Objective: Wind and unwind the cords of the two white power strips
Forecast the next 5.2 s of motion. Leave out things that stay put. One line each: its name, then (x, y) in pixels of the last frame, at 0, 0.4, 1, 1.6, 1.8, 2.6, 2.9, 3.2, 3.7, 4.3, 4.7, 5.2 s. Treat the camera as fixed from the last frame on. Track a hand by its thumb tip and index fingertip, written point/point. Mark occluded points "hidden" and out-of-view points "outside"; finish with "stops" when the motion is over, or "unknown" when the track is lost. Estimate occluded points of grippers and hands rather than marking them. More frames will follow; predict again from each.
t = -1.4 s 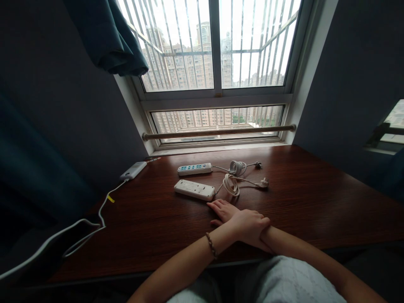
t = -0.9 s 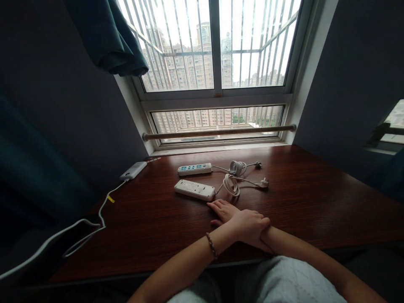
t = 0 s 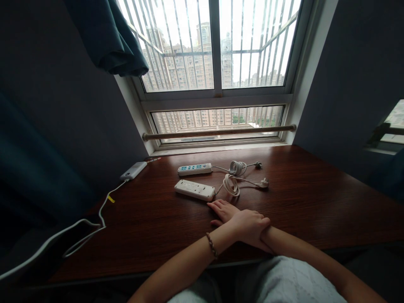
left hand: (244, 217)/(227, 202) (247, 216)/(228, 200) (241, 215)/(226, 203) (242, 212)/(225, 200) (243, 216)/(225, 201) (241, 217)/(225, 203) (246, 228)/(226, 205) (242, 220)/(224, 204) (240, 214)/(225, 201) (241, 221)/(225, 204) (239, 212)/(226, 201) (238, 214)/(224, 200)

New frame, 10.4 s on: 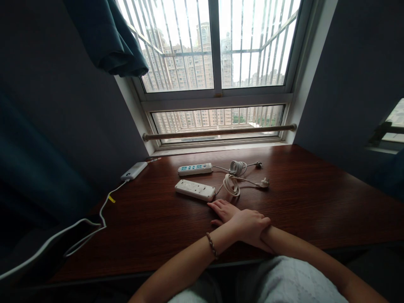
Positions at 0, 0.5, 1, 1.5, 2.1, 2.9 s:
left hand: (252, 237)/(227, 208) (242, 215)/(225, 201) (243, 215)/(225, 200) (247, 231)/(226, 205) (243, 213)/(226, 199) (239, 209)/(229, 203)

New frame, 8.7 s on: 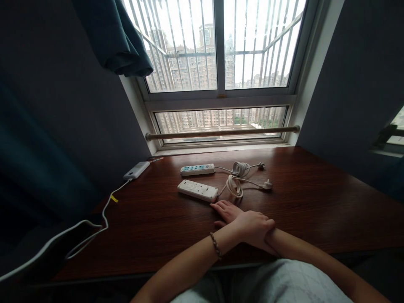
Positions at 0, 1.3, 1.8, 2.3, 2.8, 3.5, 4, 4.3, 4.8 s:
left hand: (241, 216)/(227, 204) (242, 211)/(230, 199) (242, 212)/(229, 200) (240, 209)/(228, 199) (240, 211)/(229, 200) (242, 208)/(230, 197) stops

